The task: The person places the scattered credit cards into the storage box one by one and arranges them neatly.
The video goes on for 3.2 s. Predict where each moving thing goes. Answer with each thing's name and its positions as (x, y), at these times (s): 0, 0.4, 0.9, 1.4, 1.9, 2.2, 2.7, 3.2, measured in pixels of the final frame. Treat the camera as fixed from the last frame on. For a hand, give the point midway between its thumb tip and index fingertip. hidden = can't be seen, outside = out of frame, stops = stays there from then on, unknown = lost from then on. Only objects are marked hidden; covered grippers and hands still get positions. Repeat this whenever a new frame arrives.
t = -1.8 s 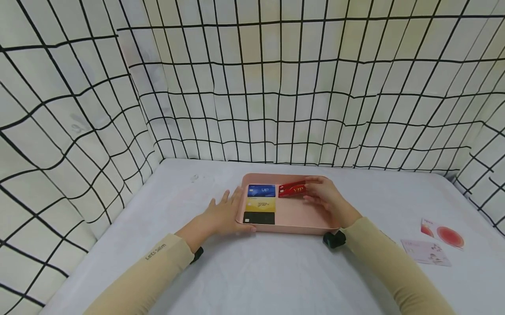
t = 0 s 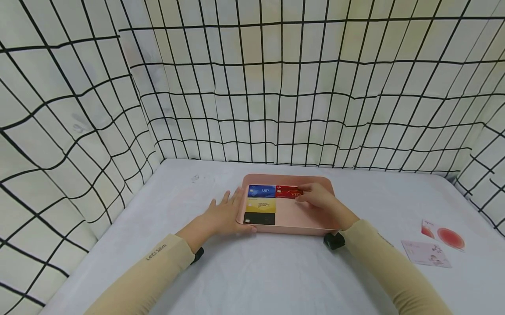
right hand: (287, 192) (285, 196) (286, 194) (296, 188) (314, 188) (333, 193) (360, 203) (388, 223)

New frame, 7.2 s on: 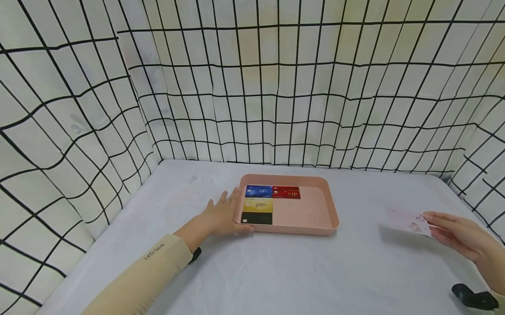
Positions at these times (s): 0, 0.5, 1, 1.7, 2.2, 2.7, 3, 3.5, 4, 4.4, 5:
pale pink floral card: hidden (396, 210) (383, 195) (343, 190) (324, 191) (308, 193) (302, 193) (295, 196) (289, 196) (291, 201) (289, 205)

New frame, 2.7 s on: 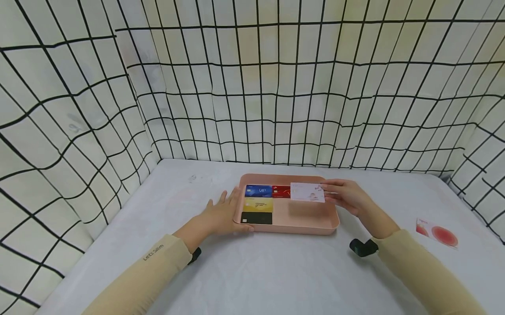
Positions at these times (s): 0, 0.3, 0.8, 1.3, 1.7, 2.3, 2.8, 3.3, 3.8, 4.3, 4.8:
pale pink floral card: (308, 192) (302, 193) (294, 196) (289, 196) (290, 201) (289, 204) stops
right hand: (312, 184) (305, 184) (297, 186) (291, 188) (290, 193) (288, 195) (285, 200) (284, 205) stops

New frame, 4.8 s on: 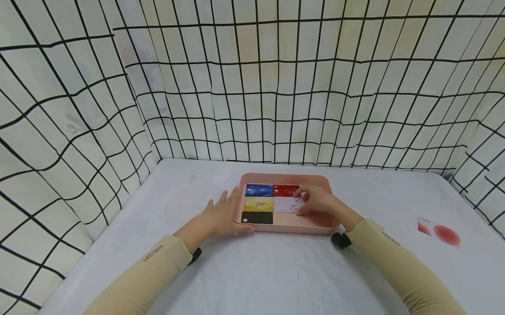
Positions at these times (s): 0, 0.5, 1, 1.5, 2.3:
right hand: (284, 204) (284, 204) (284, 204) (292, 198) (324, 194)

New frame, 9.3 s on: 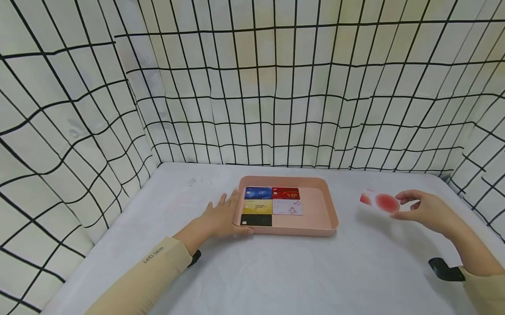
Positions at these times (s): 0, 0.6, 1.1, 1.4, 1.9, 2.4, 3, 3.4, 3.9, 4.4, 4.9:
white card with red circle: (380, 202) (355, 197) (334, 196) (324, 198) (307, 200) (295, 208) (291, 215) (289, 219) stops
right hand: (382, 208) (356, 201) (335, 200) (324, 202) (307, 203) (295, 210) (291, 216) (290, 218) stops

